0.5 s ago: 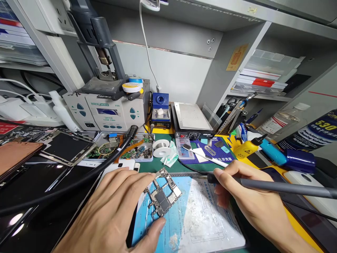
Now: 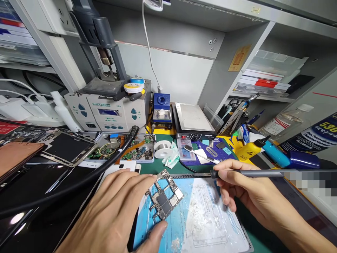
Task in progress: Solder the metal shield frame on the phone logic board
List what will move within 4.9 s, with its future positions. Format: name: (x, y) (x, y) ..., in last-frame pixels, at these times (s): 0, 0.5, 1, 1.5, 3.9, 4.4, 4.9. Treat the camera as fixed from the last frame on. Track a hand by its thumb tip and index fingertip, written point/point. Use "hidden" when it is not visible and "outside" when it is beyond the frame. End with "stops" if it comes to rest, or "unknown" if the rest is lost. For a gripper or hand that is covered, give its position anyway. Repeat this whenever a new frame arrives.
phone logic board: (164, 195) (164, 195) (164, 195) (165, 195) hidden hidden (166, 217)
gray soldering iron: (255, 174) (255, 174) (254, 191) (255, 193) hidden (259, 169) (271, 194)
right hand: (217, 168)/(216, 173) (216, 172)/(216, 174) (216, 187)/(215, 187) (218, 189)/(218, 188) unknown

